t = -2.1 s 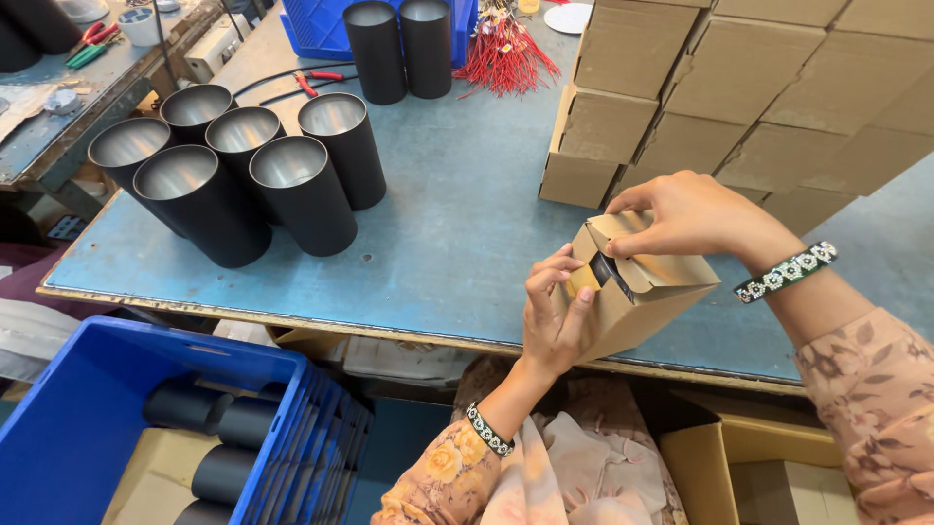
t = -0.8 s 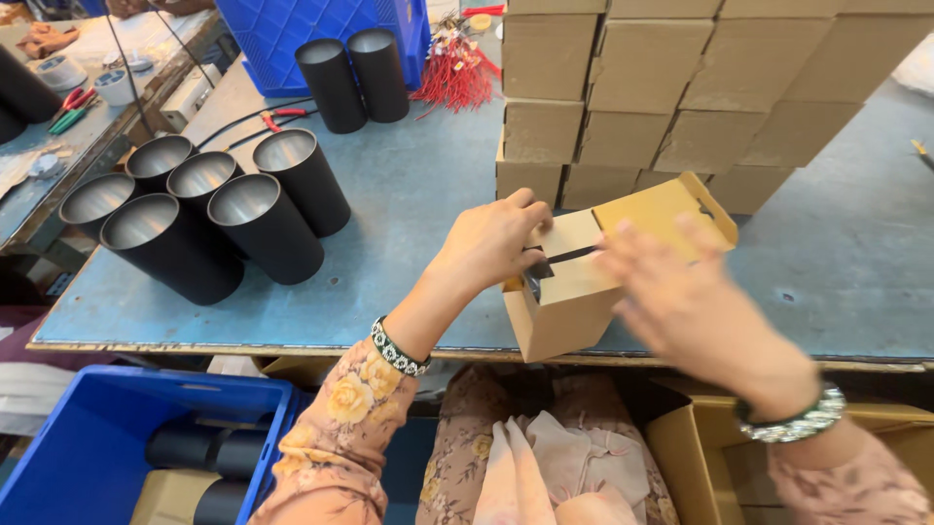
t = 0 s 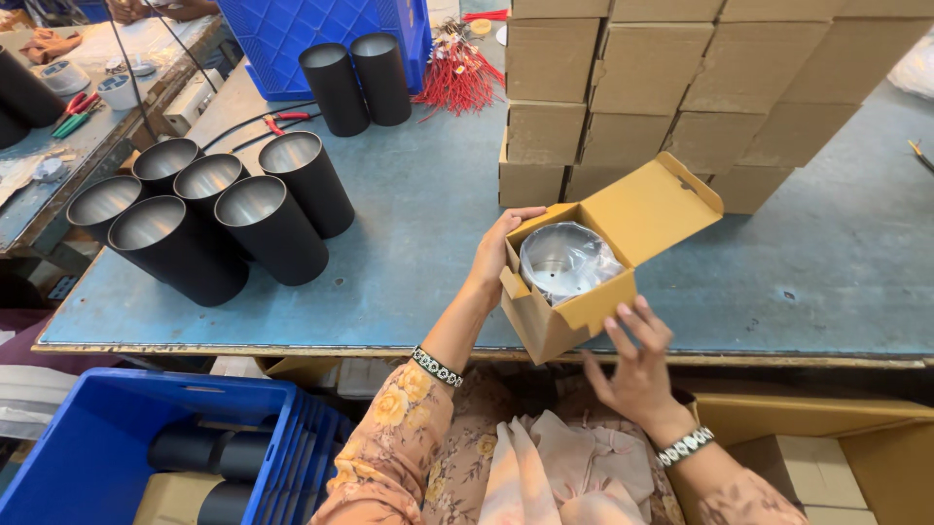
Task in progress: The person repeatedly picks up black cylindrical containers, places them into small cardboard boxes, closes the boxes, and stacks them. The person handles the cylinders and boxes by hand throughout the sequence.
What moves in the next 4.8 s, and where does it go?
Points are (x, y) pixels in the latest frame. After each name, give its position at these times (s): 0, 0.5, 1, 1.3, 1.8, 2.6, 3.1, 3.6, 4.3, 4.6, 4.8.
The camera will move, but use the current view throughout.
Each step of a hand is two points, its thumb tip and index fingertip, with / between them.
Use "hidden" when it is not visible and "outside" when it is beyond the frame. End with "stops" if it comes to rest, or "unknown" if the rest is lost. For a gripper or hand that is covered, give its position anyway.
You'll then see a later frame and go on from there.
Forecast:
black metal cylinder: (563, 262) (563, 262) (563, 262) (563, 262) (563, 262) (567, 247) (546, 167) (462, 122) (319, 162) (258, 269) (265, 269)
clear plastic bag: (581, 265) (581, 265) (583, 258) (583, 253) (586, 254) (578, 220) (561, 237) (540, 203) (537, 238) (536, 241) (541, 246)
left hand: (516, 218)/(543, 211) (542, 250)/(545, 240) (567, 281)/(574, 287) (562, 280)/(556, 271) (572, 235)/(609, 183) (555, 288)/(558, 276) (518, 188)/(509, 156) (432, 161)/(410, 123) (307, 200)/(287, 185) (259, 274)/(249, 262) (265, 275)/(257, 262)
right hand: (587, 346)/(606, 316) (614, 285)/(610, 250) (609, 269)/(608, 257) (605, 309)/(597, 270) (627, 317)/(664, 253) (538, 317)/(557, 297) (535, 318)/(564, 291) (637, 314)/(698, 248) (583, 252)/(562, 246) (564, 272)/(562, 272) (542, 291)/(552, 289)

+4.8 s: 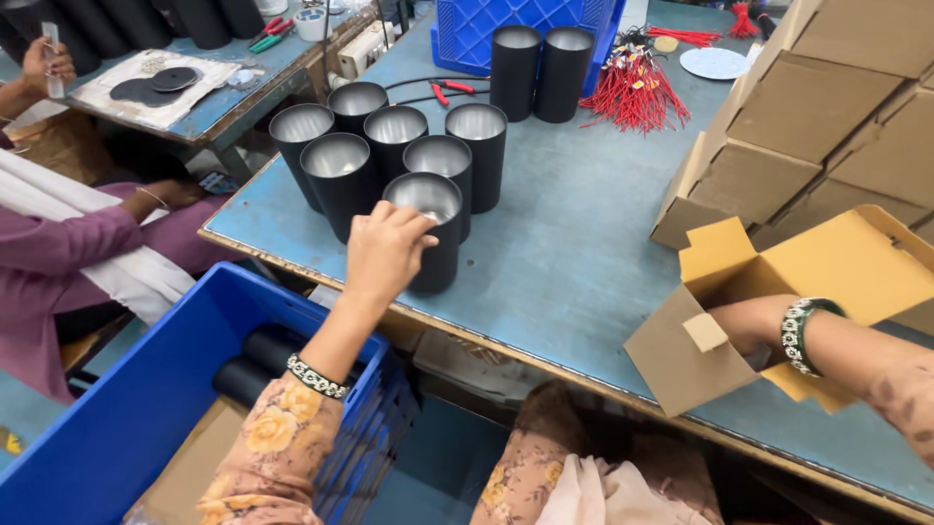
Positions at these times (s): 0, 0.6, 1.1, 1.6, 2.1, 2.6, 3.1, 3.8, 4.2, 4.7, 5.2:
small cardboard box: (715, 328) (715, 328) (741, 340) (767, 358) (748, 341) (752, 339) (759, 335) (763, 339) (755, 342) outside outside
black metal cylinder: (425, 230) (445, 218) (426, 219) stops
clear plastic bag: (718, 310) (748, 342) (748, 342) hidden hidden hidden hidden hidden hidden hidden hidden
left hand: (433, 240)/(432, 225) (483, 238)/(474, 200) (759, 338)/(698, 215) (808, 410)/(801, 351) (723, 387)/(711, 365) (714, 355)/(690, 316) (719, 344)/(677, 299) (628, 297)/(609, 277) (624, 306)/(616, 296) (639, 316)/(632, 305) (640, 312)/(631, 305)
right hand: (692, 355)/(699, 355) (871, 296)/(860, 258) (826, 358)/(815, 320) (864, 324)/(896, 279) (764, 357)/(754, 331) (750, 362)/(739, 333) (725, 372)/(743, 332) (732, 348)/(742, 332) (722, 363)/(719, 276) outside outside

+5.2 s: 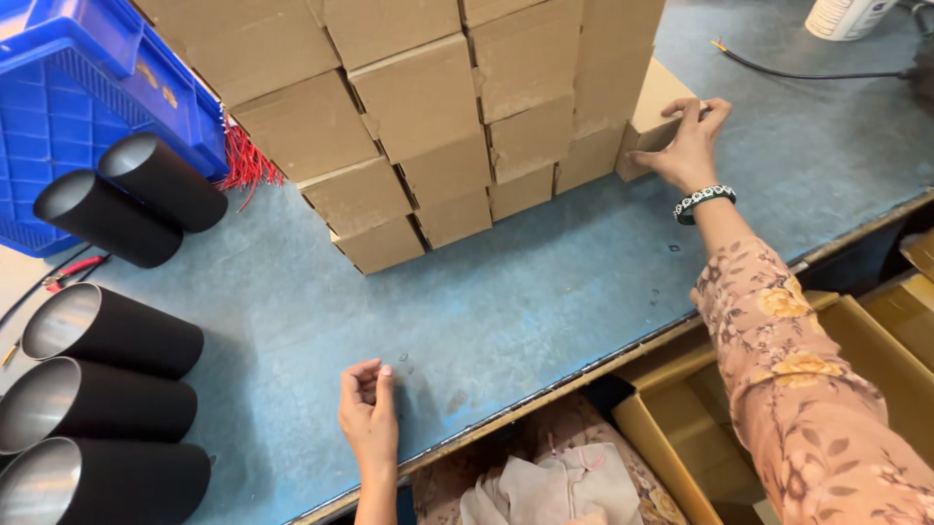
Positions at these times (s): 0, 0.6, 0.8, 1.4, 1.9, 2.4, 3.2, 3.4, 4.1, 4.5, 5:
small cardboard box: (657, 120) hidden hidden hidden hidden (660, 154) stops
small cardboard box: outside outside outside (753, 503) (759, 481) (751, 424) (445, 399) (430, 429) (438, 449) (457, 430) (474, 411)
left hand: (385, 368)/(377, 365) (382, 371)/(373, 368) (384, 365)/(376, 365) (400, 365)/(392, 368) (404, 361)/(400, 359) (564, 519)/(505, 396) (517, 413)/(435, 366) (520, 414)/(439, 377) (479, 388)/(436, 362) (478, 393)/(437, 382) (479, 411)/(446, 397)
right hand: (636, 155)/(677, 109) (804, 335)/(829, 317) (850, 438)/(863, 429) (726, 511)/(794, 470) (752, 483)/(805, 435) (770, 370)/(751, 332) (517, 378)/(522, 333) (484, 386)/(484, 339) (459, 342)/(466, 278) (460, 369)/(463, 280) (541, 254)/(518, 233)

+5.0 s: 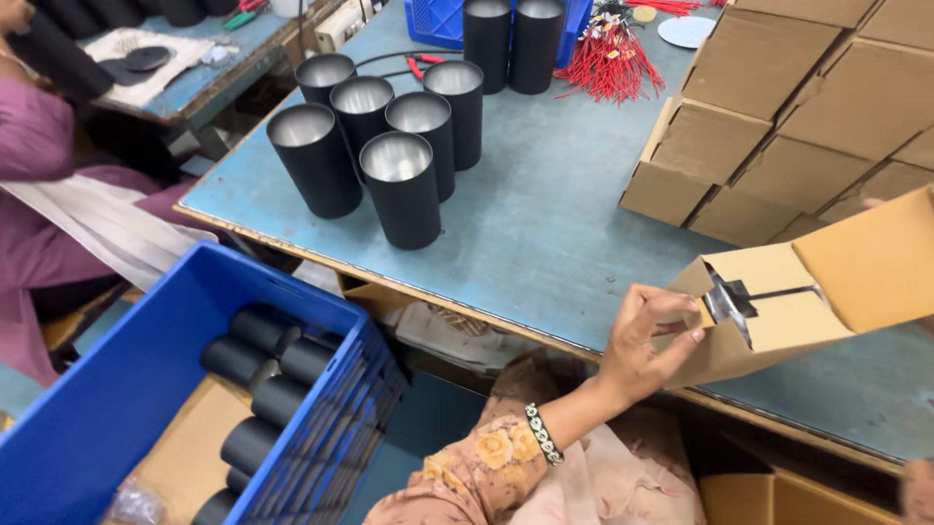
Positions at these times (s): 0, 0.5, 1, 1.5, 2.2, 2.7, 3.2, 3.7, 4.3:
small cardboard box: (752, 314) (775, 322) (785, 347) (796, 328) (815, 331) (891, 349) (891, 349) (891, 349) (813, 337)
black metal cylinder: hidden hidden hidden (768, 284) (768, 284) (768, 284) (768, 284) (735, 272) (759, 288)
clear plastic bag: hidden hidden hidden (780, 288) (780, 288) (785, 276) (796, 295) (771, 293) (825, 306)
left hand: (698, 336)/(690, 303) (706, 329)/(707, 292) (738, 286)/(773, 252) (712, 220)/(734, 210) (683, 251)/(685, 237) (748, 310)/(713, 301) (759, 247)/(769, 202) (751, 304)/(752, 298) (773, 343)/(744, 317)
right hand: (831, 281)/(808, 255) (924, 297)/(933, 278) (765, 358)/(771, 303) (776, 367)/(791, 294) (822, 373)/(852, 332) (779, 315)/(770, 322) (856, 334)/(876, 331) (767, 378)/(904, 314) (695, 350)/(795, 304)

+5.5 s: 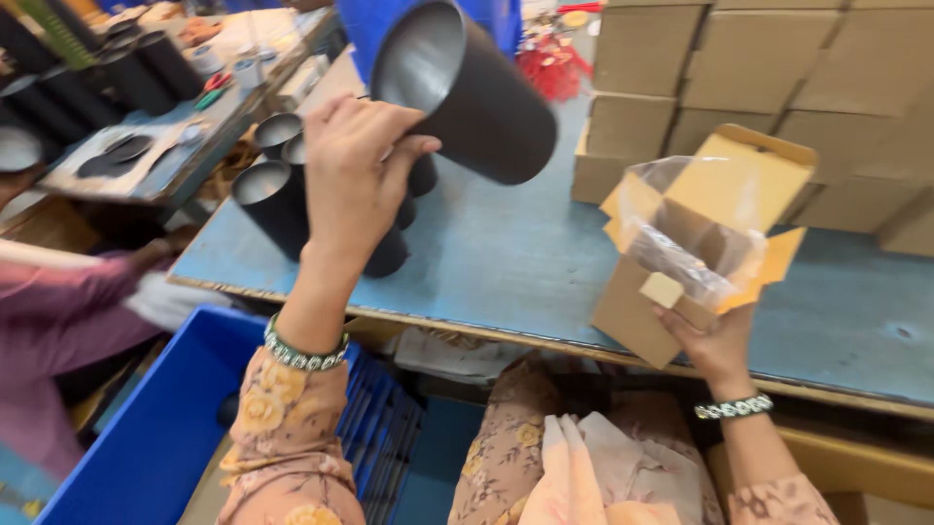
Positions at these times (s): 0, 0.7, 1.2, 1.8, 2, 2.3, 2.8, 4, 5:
small cardboard box: (674, 284) (690, 291) (699, 297) (700, 292) (688, 291) (675, 286) (664, 288) (659, 272) (649, 245)
black metal cylinder: (467, 95) (423, 202) stops
left hand: (433, 145)/(418, 132) (627, 285)/(637, 134) (705, 287)/(710, 278) (611, 217)/(588, 173) (655, 275)/(630, 216) (722, 322)/(703, 272) (704, 318)/(687, 281) (652, 300)/(621, 259) (652, 292)/(618, 257)
right hand: (656, 309)/(706, 263) (668, 322)/(715, 277) (667, 316)/(725, 269) (666, 314)/(770, 265) (657, 318)/(728, 263) (737, 318)/(765, 244) (748, 205)/(751, 189) (677, 298)/(672, 282) (651, 301)/(675, 279)

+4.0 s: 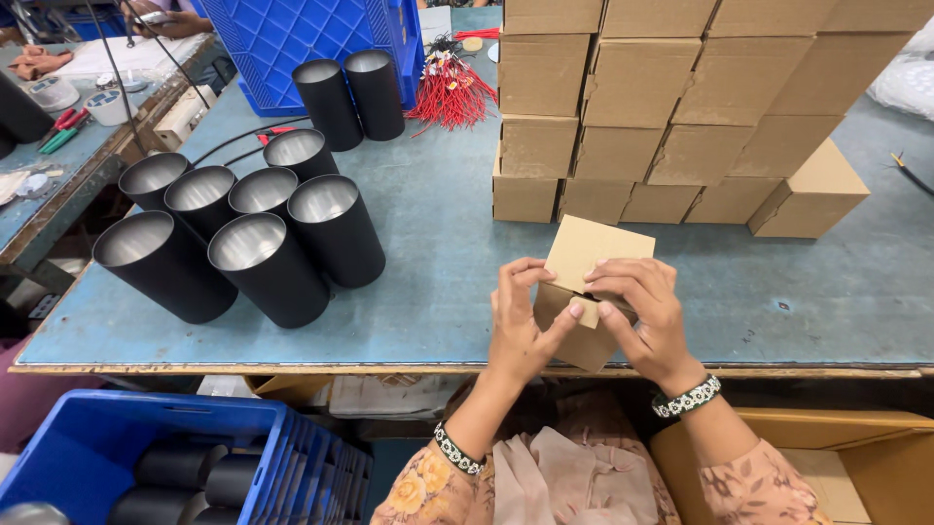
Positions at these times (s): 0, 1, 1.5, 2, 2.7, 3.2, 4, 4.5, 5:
small cardboard box: (593, 289) (592, 281) (587, 276) (663, 275) (861, 124) hidden hidden hidden hidden
left hand: (579, 308)/(546, 271) (577, 300)/(542, 270) (529, 297)/(525, 267) (523, 290)/(523, 279) (528, 283)/(528, 285) (531, 282)/(529, 286) (531, 287)/(528, 285) (524, 291)/(523, 290) (515, 295)/(513, 295)
right hand: (601, 304)/(595, 289) (578, 310)/(597, 286) (577, 294)/(588, 263) (707, 319)/(719, 227) (846, 154)/outside (584, 440)/(592, 423) outside (475, 456)/(483, 440) outside/(523, 496)

